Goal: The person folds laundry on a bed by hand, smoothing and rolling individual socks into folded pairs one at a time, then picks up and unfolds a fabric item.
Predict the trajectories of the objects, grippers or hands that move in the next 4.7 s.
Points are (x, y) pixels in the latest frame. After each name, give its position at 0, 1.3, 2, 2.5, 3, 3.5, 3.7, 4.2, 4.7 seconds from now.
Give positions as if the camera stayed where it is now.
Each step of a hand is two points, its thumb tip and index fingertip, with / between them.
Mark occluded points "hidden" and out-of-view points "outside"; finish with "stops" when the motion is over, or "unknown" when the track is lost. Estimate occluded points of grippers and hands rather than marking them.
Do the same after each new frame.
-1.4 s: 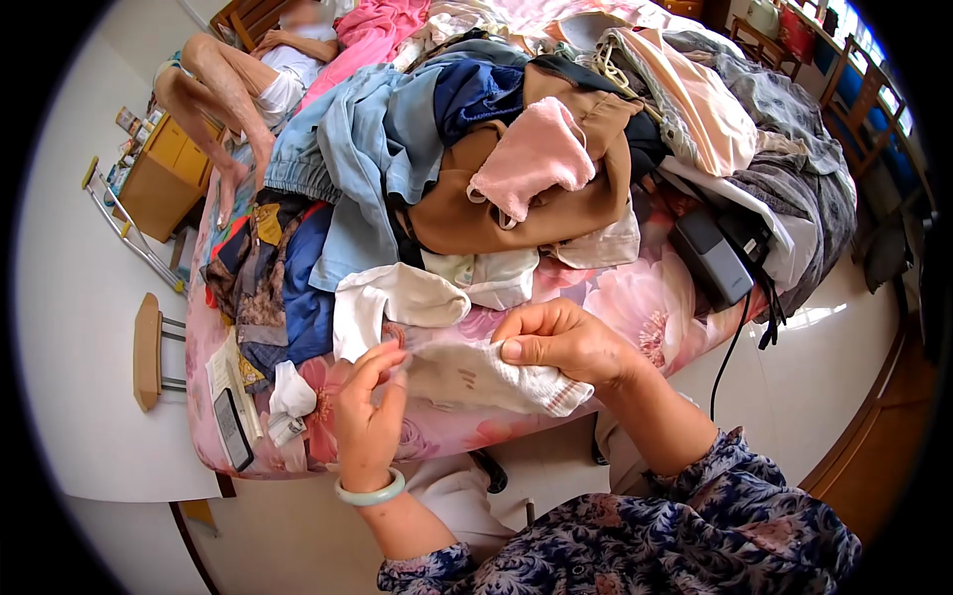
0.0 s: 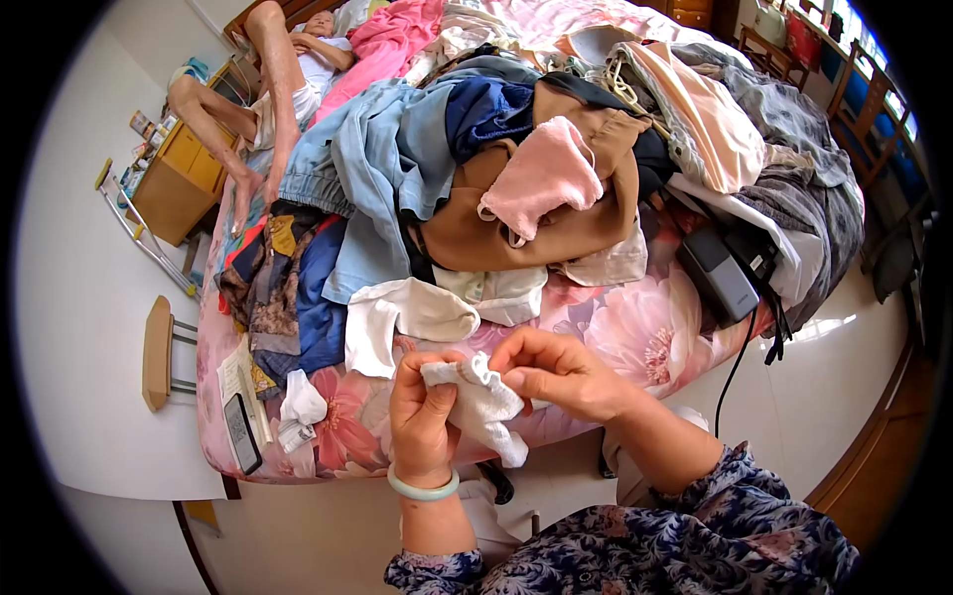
white ankle sock with brown stripes: (479, 399) (410, 472) (509, 398) (504, 354) (498, 378) (511, 383) (511, 382) (506, 382) (530, 373)
white ankle sock with brown stripes: hidden (507, 389) (507, 389) (507, 389) (507, 389) (506, 399) (507, 395) (502, 393) (529, 382)
left hand: (446, 377)/(439, 363) (294, 421)/(337, 438) (442, 420)/(462, 348) (438, 392)/(423, 352) (425, 405)/(440, 402) (446, 407)/(460, 401) (439, 414)/(448, 399) (449, 414)/(437, 386) (467, 404)/(454, 377)
right hand: (510, 376)/(495, 373) (457, 472)/(442, 476) (544, 358)/(533, 366) (585, 331)/(571, 320) (594, 358)/(576, 360) (572, 374)/(570, 352) (573, 380)/(561, 351) (564, 365)/(566, 339) (583, 347)/(581, 326)

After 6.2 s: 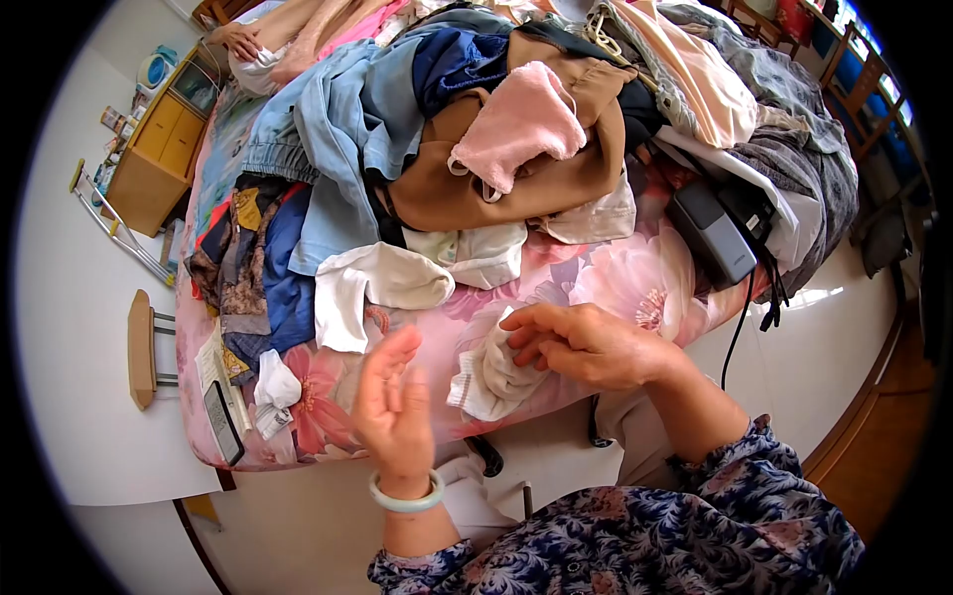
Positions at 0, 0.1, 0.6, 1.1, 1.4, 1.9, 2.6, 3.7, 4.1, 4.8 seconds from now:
white ankle sock with brown stripes: (496, 372) (503, 372) (505, 357) (482, 337) (476, 343) (481, 376) (492, 360) (477, 354) (485, 378) (524, 391)
white ankle sock with brown stripes: (491, 382) (502, 383) (508, 370) (489, 363) (481, 365) (478, 388) (475, 372) (449, 362) (468, 385) (523, 398)
left hand: (424, 368)/(398, 329) (478, 373)/(437, 328) (489, 379)/(472, 333) (480, 360)/(468, 338) (479, 365)/(465, 332) (465, 374)/(465, 347) (465, 376)/(446, 338) (505, 387)/(465, 350) (478, 398)/(454, 328) (525, 406)/(528, 362)
right hand: (551, 349)/(513, 325) (549, 349)/(513, 327) (536, 357)/(542, 329) (500, 338)/(496, 313) (499, 353)/(491, 326) (520, 360)/(491, 337) (509, 370)/(482, 337) (495, 365)/(471, 336) (504, 347)/(475, 340) (507, 339)/(496, 341)

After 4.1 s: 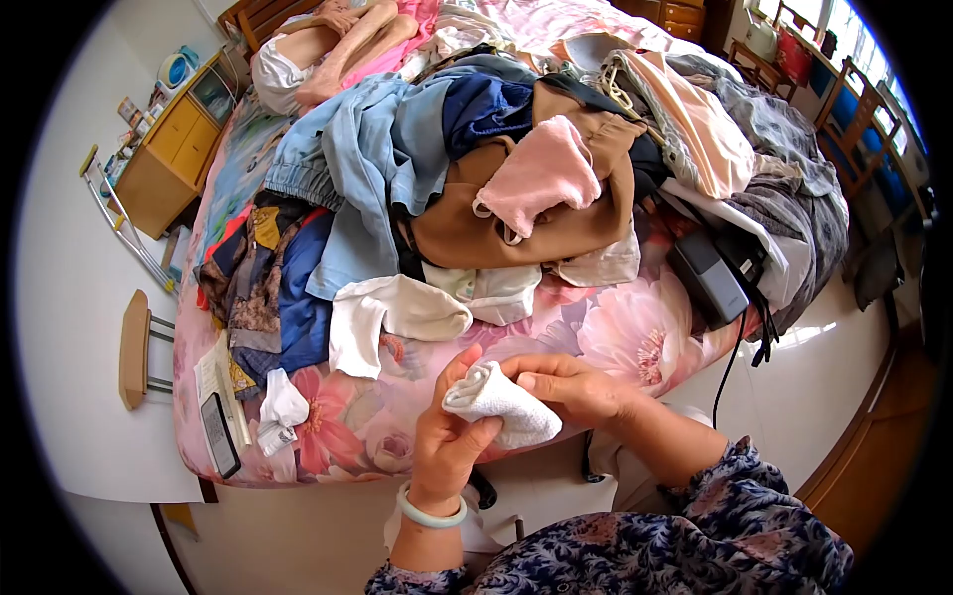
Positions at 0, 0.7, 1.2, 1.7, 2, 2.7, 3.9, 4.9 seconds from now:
white ankle sock with brown stripes: (503, 405) (535, 418) (478, 376) (463, 374) (492, 369) (496, 365) (298, 401) (283, 399)
white ankle sock with brown stripes: (503, 405) (535, 418) (478, 376) (463, 374) (492, 369) (496, 365) (298, 401) (283, 399)
left hand: (497, 422)/(476, 358) (538, 432)/(541, 392) (497, 378)/(475, 379) (462, 375)/(446, 366) (486, 393)/(463, 345) (464, 383)/(445, 379) (257, 401)/(273, 394) (298, 414)/(249, 389)
right hand: (522, 377)/(494, 370) (526, 369)/(515, 371) (507, 388)/(502, 371) (504, 369)/(491, 343) (505, 371)/(498, 349) (497, 391)/(495, 341) (494, 380)/(479, 370) (503, 365)/(492, 361)

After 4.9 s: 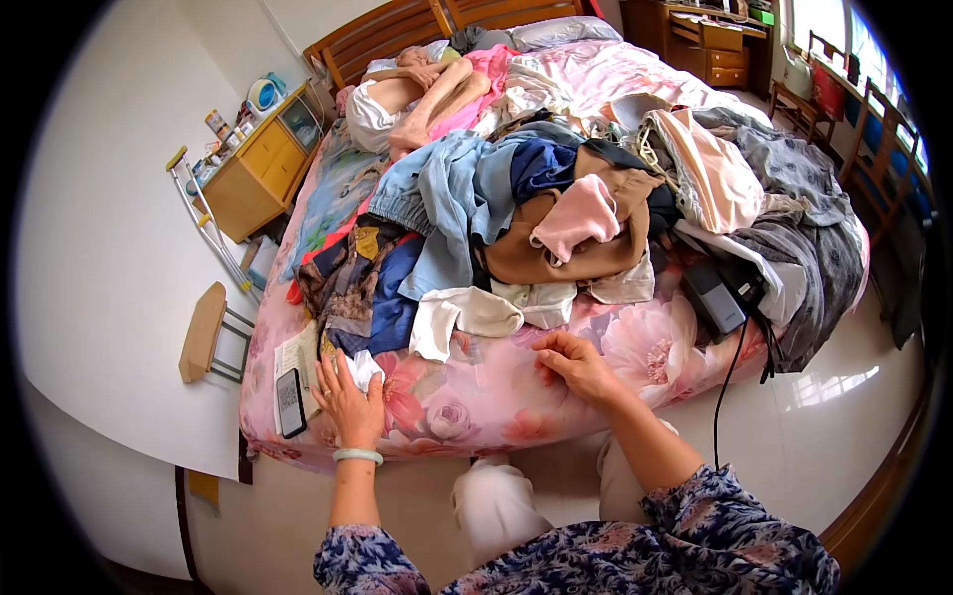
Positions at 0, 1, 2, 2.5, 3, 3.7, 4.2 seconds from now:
long plain white socks: (460, 311) (533, 371) (554, 355) (583, 341) (540, 364) (531, 388) (532, 381)
left hand: (379, 377)/(343, 353) (475, 422)/(459, 400) (577, 428)/(560, 371) (609, 405)/(590, 349) (463, 381)/(500, 371) (515, 401)/(497, 370) (540, 422)/(533, 385)
right hand: (541, 351)/(534, 349) (590, 312)/(584, 323) (593, 314)/(587, 309) (628, 289)/(617, 290) (526, 385)/(530, 378) (541, 357)/(559, 349) (536, 351)/(551, 343)

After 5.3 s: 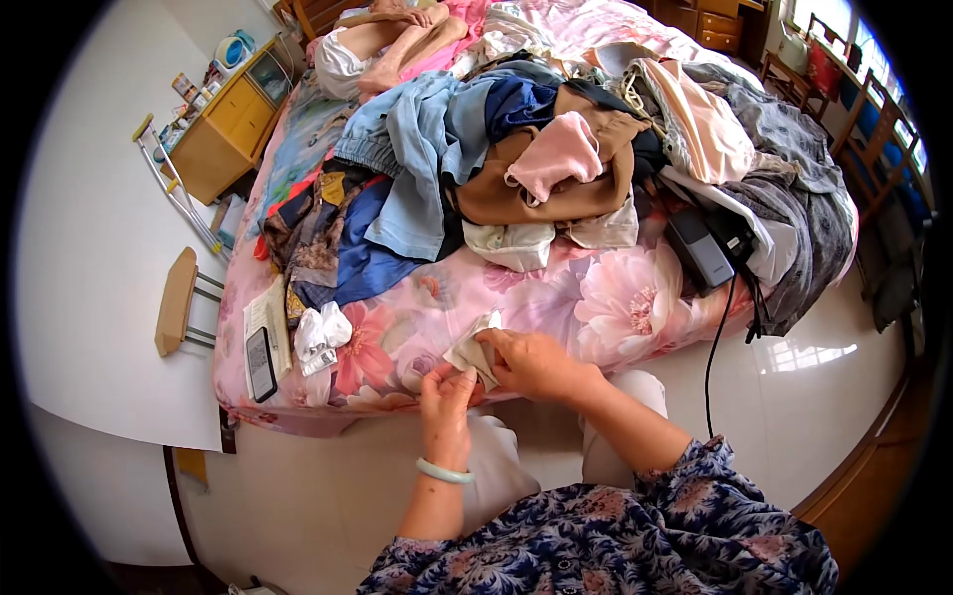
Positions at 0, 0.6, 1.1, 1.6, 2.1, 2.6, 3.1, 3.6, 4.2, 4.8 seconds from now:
long plain white socks: (475, 351) (490, 354) (520, 369) (513, 367) (502, 363) (497, 368) (482, 370) (484, 375) (507, 399) (480, 379)
left hand: (465, 371)/(456, 364) (485, 366)/(490, 363) (509, 383)/(511, 365) (507, 377)/(497, 359) (501, 380)/(490, 368) (500, 372)/(493, 360) (490, 374)/(482, 371) (494, 381)/(488, 361) (503, 411)/(507, 375) (481, 383)/(466, 371)
right hand: (496, 363)/(483, 337) (529, 332)/(524, 313) (531, 320)/(525, 334) (525, 342)/(520, 339) (522, 361)/(519, 340) (513, 369)/(518, 351) (509, 395)/(494, 361) (514, 380)/(492, 354) (523, 374)/(509, 370) (492, 419)/(480, 397)

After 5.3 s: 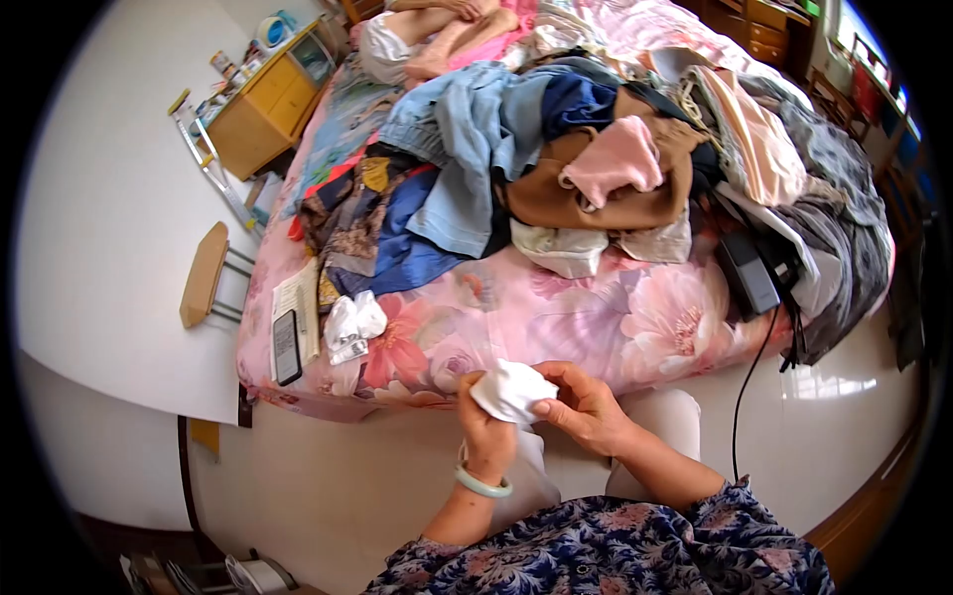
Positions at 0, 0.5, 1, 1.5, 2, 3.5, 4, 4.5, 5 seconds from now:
long plain white socks: (512, 391) (503, 384) (462, 370) (380, 320) (382, 309) (398, 292) stops
pink fabric face mask: (612, 161) (612, 161) (612, 161) (612, 161) (612, 161) (501, 351) (520, 379) (490, 361) (502, 360)
left hand: (509, 386)/(492, 377) (483, 393)/(486, 365) (437, 361)/(446, 353) (378, 311)/(367, 299) (400, 337)/(371, 311) (495, 367)/(493, 331) (473, 406)/(489, 350) (486, 369)/(476, 334) (503, 385)/(504, 351)
right hand: (539, 402)/(534, 374) (516, 400)/(521, 369) (501, 386)/(492, 355) (533, 359)/(525, 340) (667, 183)/(671, 169) (575, 293)/(544, 283) (566, 312)/(562, 330) (536, 326)/(530, 339) (530, 340)/(515, 345)

